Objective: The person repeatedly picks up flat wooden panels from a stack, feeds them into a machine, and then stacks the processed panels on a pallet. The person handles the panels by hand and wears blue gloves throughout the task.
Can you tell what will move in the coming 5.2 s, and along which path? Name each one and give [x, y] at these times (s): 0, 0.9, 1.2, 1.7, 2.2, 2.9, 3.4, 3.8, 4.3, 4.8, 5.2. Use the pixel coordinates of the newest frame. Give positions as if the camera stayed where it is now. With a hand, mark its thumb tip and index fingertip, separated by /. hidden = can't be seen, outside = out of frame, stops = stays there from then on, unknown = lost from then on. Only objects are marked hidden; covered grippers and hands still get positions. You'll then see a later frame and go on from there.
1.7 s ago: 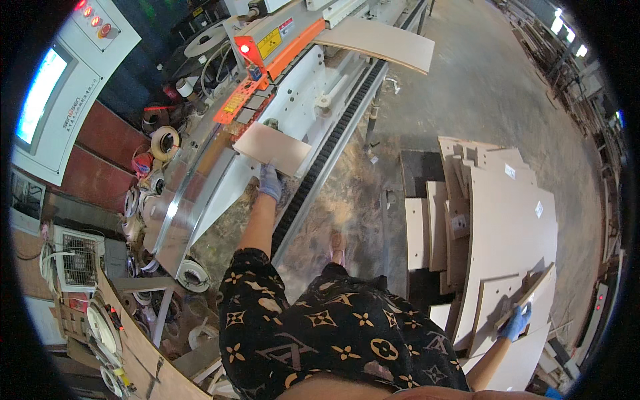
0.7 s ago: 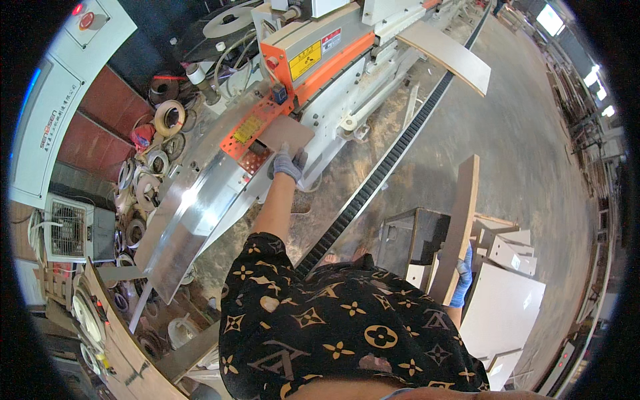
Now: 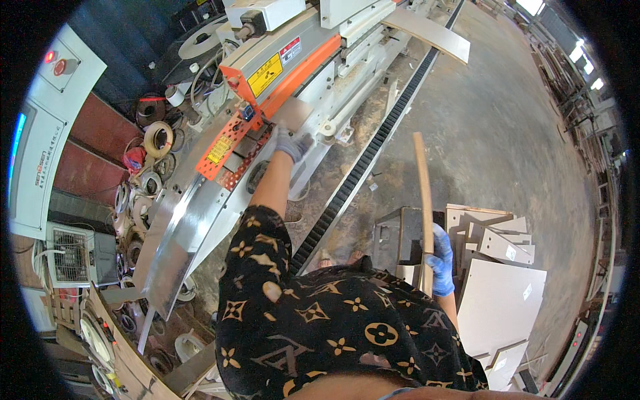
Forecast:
small rectangular wooden panel: [292, 115] [335, 65] [335, 65] hidden hidden hidden hidden hidden hidden hidden hidden
narrow wooden strip with holes: [426, 210] [278, 169] [281, 169] [302, 144] [378, 77] [378, 77] [378, 77] [378, 77] hidden hidden hidden
small square wooden panel: [505, 364] [505, 364] [505, 364] [505, 364] [479, 381] [473, 366] [439, 366] [257, 288] [249, 201] [304, 190] [525, 322]
small square wooden panel: [521, 358] [521, 358] [521, 358] [521, 358] [521, 358] [521, 358] [521, 358] [521, 358] [521, 358] [533, 338] [541, 340]
left hand: [287, 125]/[300, 130] [265, 157]/[270, 156] [264, 155]/[270, 155] [283, 130]/[291, 128] [327, 154]/[327, 147] [436, 312]/[437, 307] [345, 274]/[350, 260] [256, 235]/[259, 225] [255, 176]/[262, 169] [264, 143]/[276, 139] [336, 215]/[342, 210]
right hand: [425, 257]/[431, 225] [350, 240]/[352, 217] [372, 244]/[377, 223] [401, 253]/[411, 234] [478, 353]/[490, 355] [478, 356]/[490, 356] [473, 302]/[481, 289] [438, 285]/[442, 271] [442, 286]/[448, 272] [512, 317]/[520, 321] [524, 301]/[531, 304]

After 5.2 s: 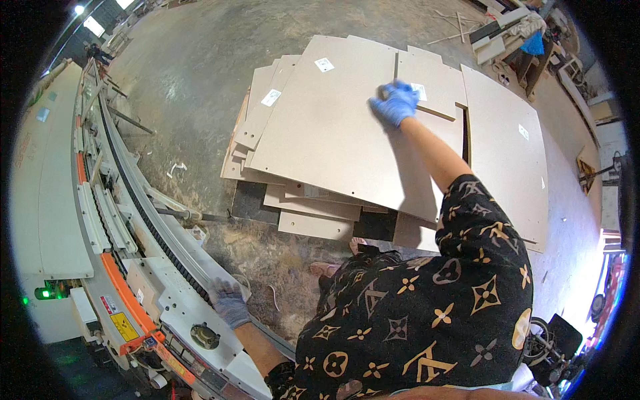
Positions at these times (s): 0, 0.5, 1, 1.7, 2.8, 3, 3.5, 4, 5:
small square wooden panel: [427, 85] [422, 76] [361, 107] [316, 153] [196, 349] [193, 352] [183, 330] [159, 304] hidden
large rectangular wooden panel: [505, 150] [505, 150] [505, 150] [505, 150] [505, 150] [505, 150] [505, 150] [505, 150] [454, 148]
left hand: [208, 290]/[211, 281] [220, 290]/[223, 281] [249, 270]/[250, 259] [331, 190]/[324, 184] [215, 356]/[215, 348] [214, 356]/[212, 348] [191, 335]/[191, 325] [184, 295]/[182, 292] [404, 189]/[398, 190]
right hand: [378, 99]/[390, 88] [413, 92]/[428, 88] [337, 136]/[333, 123] [347, 159]/[358, 153] [269, 252]/[264, 248] [266, 258]/[260, 252] [266, 264]/[263, 253] [416, 188]/[424, 174] [493, 206]/[497, 206]

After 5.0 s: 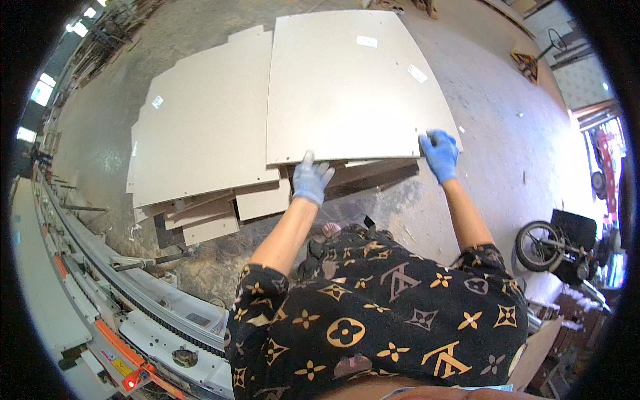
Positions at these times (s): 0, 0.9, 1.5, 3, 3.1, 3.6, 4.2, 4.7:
large rectangular wooden panel: [345, 90] [208, 298] [210, 383] [57, 310] stops
large wide wooden panel: [205, 125] [205, 125] [205, 125] [205, 125] [159, 161] [159, 167] [229, 214] [198, 351]
left hand: [306, 152]/[308, 156] [245, 344]/[246, 328] outside/[242, 393] [204, 366]/[200, 361] [205, 362]/[201, 357] [212, 327]/[205, 318] [170, 260]/[180, 258] outside/[244, 393]
right hand: [422, 137]/[429, 136] [283, 110]/[285, 112] [204, 292]/[199, 281] [242, 211]/[242, 199] [259, 192]/[261, 179] [249, 199]/[253, 197] [402, 234]/[385, 210] [263, 224]/[250, 222]

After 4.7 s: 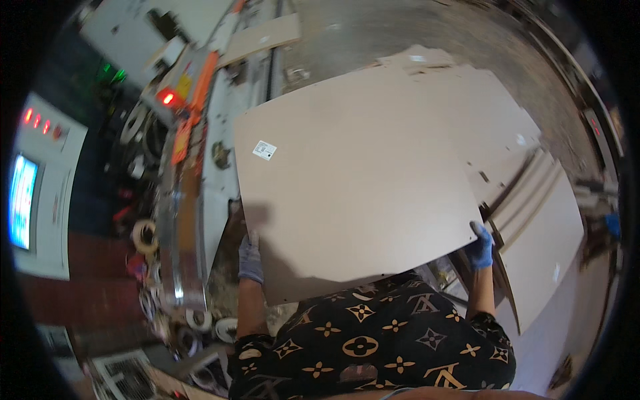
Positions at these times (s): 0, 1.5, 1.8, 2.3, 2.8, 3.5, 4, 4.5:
large wide wooden panel: [350, 185] [240, 176] [248, 153] [254, 119] [265, 4] stops
medium wooden panel with holes: [490, 130] [490, 130] [490, 130] [490, 130] [471, 106] [409, 137] [380, 140] [274, 160]
left hand: [252, 230]/[256, 228] [243, 251]/[236, 256] [232, 216]/[225, 215] [246, 182]/[232, 182] [262, 186]/[255, 179] [342, 160]/[354, 157] [339, 170]/[346, 164] [219, 172]/[223, 161]
right hand: [476, 226]/[463, 213] [294, 191]/[298, 197] [285, 157]/[294, 163] [380, 156]/[375, 159] [458, 155]/[455, 158] [445, 121]/[453, 116] [437, 108]/[443, 114] [342, 115]/[341, 123]

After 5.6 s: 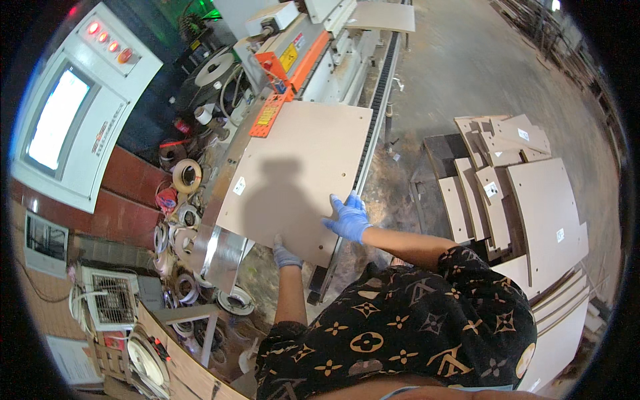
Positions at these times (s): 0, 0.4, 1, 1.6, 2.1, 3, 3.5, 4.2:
medium wooden panel with holes: [295, 178] [317, 147] outside stops
medium wooden panel with holes: [548, 220] [548, 220] [543, 214] [530, 240] [476, 236] [312, 182] [311, 165] [341, 50]
left hand: [276, 233]/[287, 226] [281, 191]/[292, 188] [300, 199]/[298, 196] [356, 187]/[358, 179] [417, 202]/[428, 205] [279, 218]/[289, 209] [274, 199]/[287, 189] [275, 190]/[275, 188]
right hand: [324, 220]/[336, 195] [330, 179]/[342, 162] [525, 223]/[516, 220] [512, 270]/[509, 266] [488, 302]/[492, 286] [359, 226]/[362, 209] [341, 226]/[340, 210] [473, 144]/[481, 152]

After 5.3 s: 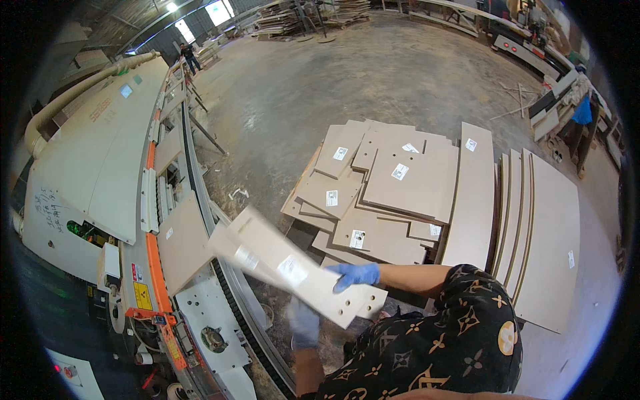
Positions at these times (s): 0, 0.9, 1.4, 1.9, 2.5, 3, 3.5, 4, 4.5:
long narrow wooden strip: [290, 272] [197, 380] [177, 368] [181, 356] [186, 318] [152, 215] stops
narrow wooden strip with holes: [292, 266] [174, 369] [171, 360] [173, 336] [171, 306] [173, 346] [167, 346] [181, 338] [170, 292]
left hand: [287, 305]/[301, 290] [194, 377]/[199, 371] [175, 362]/[178, 360] [170, 355]/[172, 355] [160, 321]/[164, 319] [170, 351]/[180, 342] [166, 343]/[171, 341] [163, 337]/[168, 329] [161, 305]/[170, 304]
right hand: [338, 293]/[312, 283] [209, 387]/[187, 361] [206, 377]/[180, 353] [202, 369]/[188, 336] [198, 350]/[186, 312] [206, 362]/[178, 340] [179, 360]/[165, 343] [192, 344]/[184, 324] [321, 300]/[335, 275]

